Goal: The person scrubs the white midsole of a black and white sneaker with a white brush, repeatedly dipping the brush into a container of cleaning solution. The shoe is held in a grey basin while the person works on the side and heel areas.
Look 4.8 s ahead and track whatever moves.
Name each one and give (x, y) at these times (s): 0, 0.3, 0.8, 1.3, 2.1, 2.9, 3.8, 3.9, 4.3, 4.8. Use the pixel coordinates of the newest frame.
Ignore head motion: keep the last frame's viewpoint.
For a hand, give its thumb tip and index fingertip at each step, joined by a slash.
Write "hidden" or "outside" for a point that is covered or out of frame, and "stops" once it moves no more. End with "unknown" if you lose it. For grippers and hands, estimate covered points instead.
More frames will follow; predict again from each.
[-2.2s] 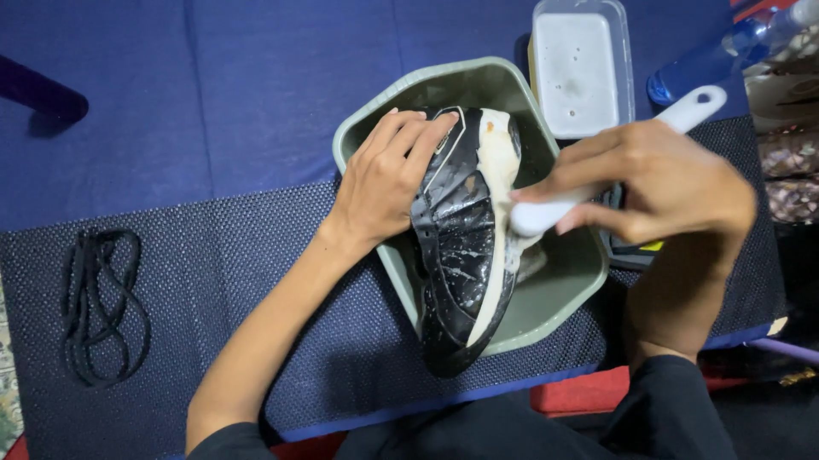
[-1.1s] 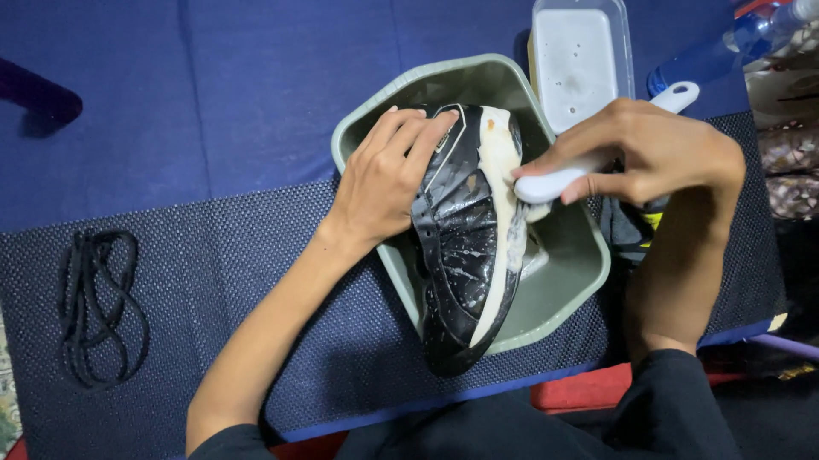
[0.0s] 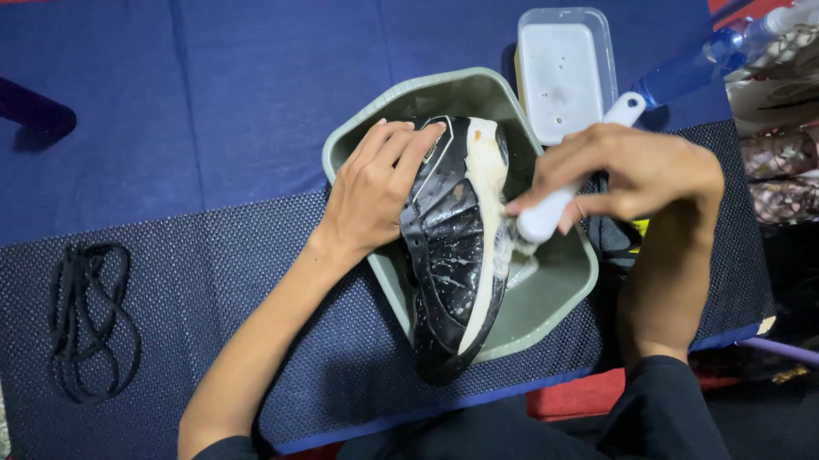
white scrub brush: (582, 169) (569, 152) (574, 142) (585, 132) (571, 156) (576, 151) (599, 162) (605, 183) (593, 202) (615, 193)
left hand: (409, 170)/(436, 126) (417, 170)/(436, 129) (405, 168)/(436, 128) (421, 170)/(437, 127) (400, 176)/(436, 131) (432, 174)/(436, 129) (408, 169)/(437, 126) (411, 170)/(436, 127) (418, 170)/(434, 127) (419, 168)/(436, 127)
right hand: (553, 232)/(507, 214) (541, 210)/(499, 186) (534, 203)/(496, 181) (532, 191)/(500, 179) (538, 202)/(494, 186) (537, 201)/(507, 179) (543, 220)/(499, 191) (534, 245)/(497, 219) (537, 254)/(497, 249) (558, 236)/(510, 221)

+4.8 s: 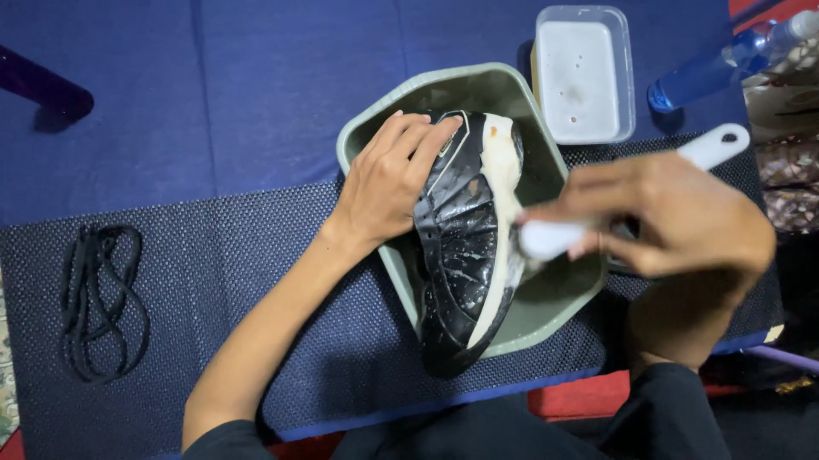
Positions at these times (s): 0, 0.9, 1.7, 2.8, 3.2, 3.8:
white scrub brush: (632, 192) (627, 172) (618, 193) (604, 154) (611, 144) (605, 131)
left hand: (432, 162)/(452, 120) (414, 164)/(451, 119) (413, 162)/(453, 118) (429, 162)/(450, 119) (406, 166)/(451, 120) (427, 163)/(452, 121)
right hand: (571, 234)/(523, 217) (566, 232)/(521, 201) (562, 253)/(518, 233) (546, 197)/(509, 166) (546, 183)/(513, 153) (531, 168)/(508, 137)

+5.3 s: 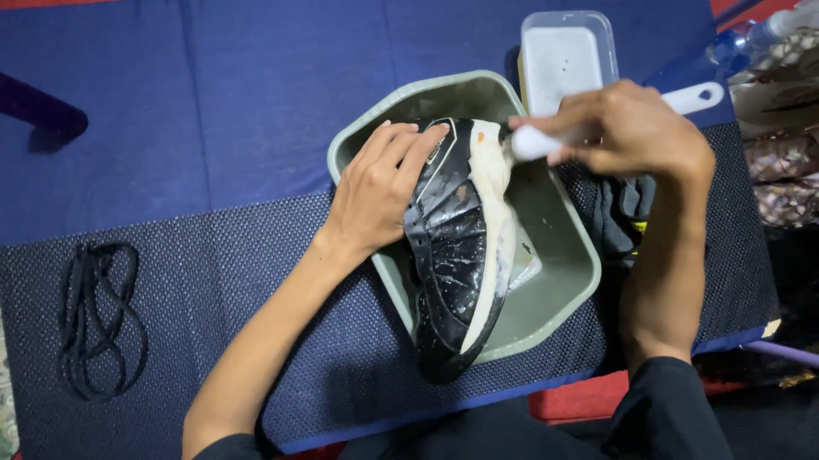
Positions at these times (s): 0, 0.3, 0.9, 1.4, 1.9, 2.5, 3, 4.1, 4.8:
white scrub brush: (616, 120) (601, 140) (578, 140) (579, 107) (576, 98) (566, 103) (554, 136) (583, 189) (606, 198)
left hand: (405, 171)/(438, 128) (404, 175)/(438, 130) (434, 173)/(438, 129) (434, 172)/(440, 127) (422, 173)/(440, 129) (425, 171)/(440, 129) (405, 168)/(439, 127) (411, 175)/(439, 129) (424, 167)/(440, 128)
right hand: (547, 155)/(518, 128) (537, 186)/(508, 161) (515, 181)/(480, 151) (510, 149)/(466, 118) (534, 149)/(504, 156) (516, 151)/(504, 149) (533, 200)/(532, 208) (545, 256)/(549, 273) (523, 288)/(523, 296)

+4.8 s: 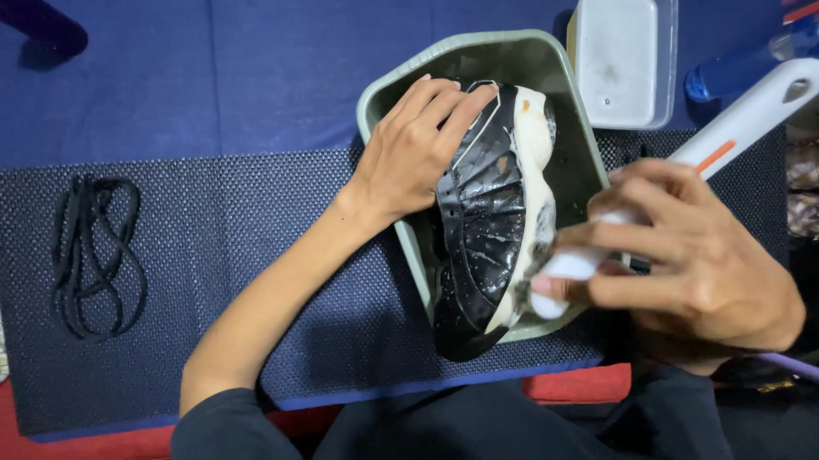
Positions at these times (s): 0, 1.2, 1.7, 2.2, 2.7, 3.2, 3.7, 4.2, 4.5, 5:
white scrub brush: (676, 185) (629, 227) (642, 184) (628, 127) (688, 137) (670, 124) (665, 125) (648, 128) (628, 154) (645, 131)
black and white sneaker: (490, 212) (488, 216) (488, 214) (487, 214) (503, 193) (503, 169) (501, 169) (498, 174) (498, 172) (504, 167)
left hand: (459, 131)/(487, 87) (453, 136)/(485, 90) (445, 135)/(487, 88) (468, 133)/(485, 89) (483, 110)/(504, 82) (488, 115)/(523, 83) (453, 107)/(503, 62) (434, 104)/(502, 73) (448, 101)/(504, 72) (439, 99)/(510, 68)
right hand: (560, 273)/(561, 283) (527, 342)/(529, 332) (596, 279)/(581, 275) (600, 181)/(582, 205) (616, 183)/(589, 206) (606, 167)/(568, 184) (584, 172)/(596, 194) (607, 163)/(569, 182) (583, 201)/(553, 226) (602, 169)/(578, 181)

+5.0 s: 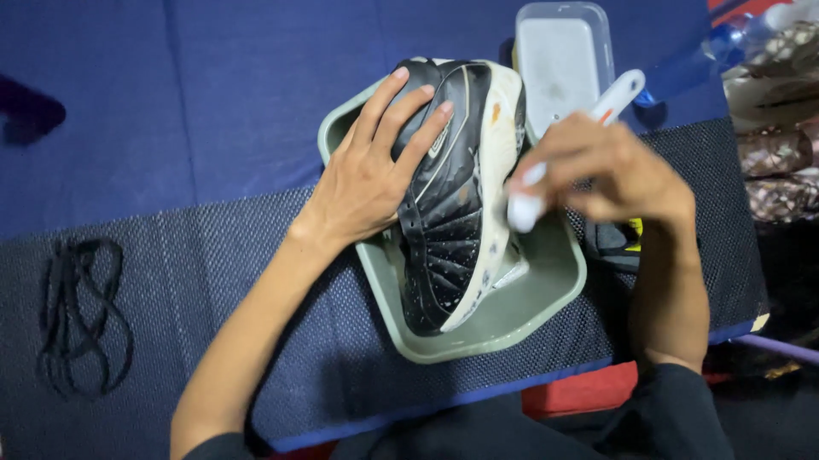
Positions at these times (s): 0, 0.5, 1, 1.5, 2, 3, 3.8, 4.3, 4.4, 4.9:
white scrub brush: (576, 149) (619, 119) (607, 136) (616, 128) (632, 108) (626, 117) (597, 129) (601, 118) (569, 154) (581, 161)
left hand: (388, 140)/(444, 108) (407, 145)/(446, 112) (410, 147)/(447, 114) (429, 156)/(449, 115) (422, 151)/(450, 113) (390, 141)/(449, 111) (398, 146)/(448, 114) (386, 143)/(447, 112) (405, 148)/(447, 114) (409, 148)/(447, 114)
right hand: (545, 187)/(525, 200) (550, 148)/(549, 149) (543, 171)/(522, 174) (557, 157)/(534, 159) (560, 140)/(544, 128) (553, 138)/(511, 131) (557, 170)/(507, 192) (547, 161)/(516, 173) (522, 209)/(500, 218) (541, 203)/(505, 228)

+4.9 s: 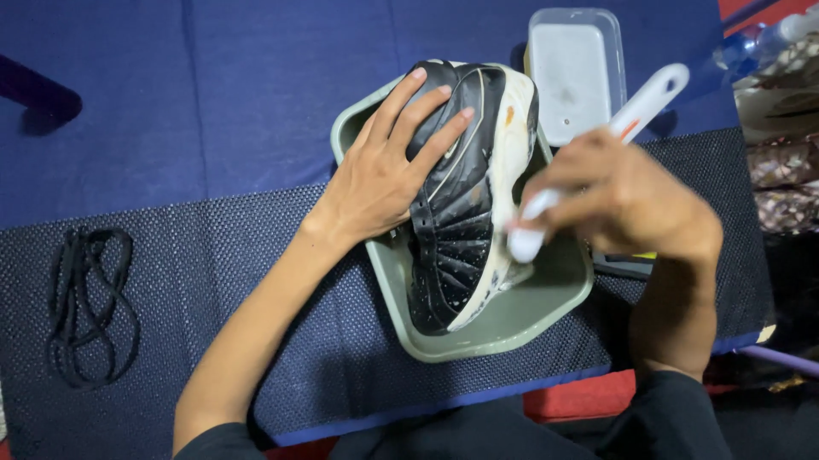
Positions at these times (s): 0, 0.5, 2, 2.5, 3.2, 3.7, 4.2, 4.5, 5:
white scrub brush: (598, 162) (623, 177) (599, 211) (606, 154) (655, 138) (648, 133) (634, 132) (656, 95) (637, 105)
left hand: (425, 145)/(464, 111) (411, 140)/(465, 111) (439, 147)/(461, 111) (412, 134)/(463, 109) (430, 145)/(465, 113) (435, 148)/(462, 113) (432, 147)/(464, 114) (438, 147)/(466, 111) (426, 144)/(464, 113)
right hand: (555, 204)/(518, 227) (569, 236)/(524, 234) (540, 252)/(507, 273) (557, 192)/(544, 192) (561, 165)/(565, 161) (568, 157)/(557, 155) (565, 154)/(535, 148) (586, 123)/(556, 108) (587, 132)/(546, 134)

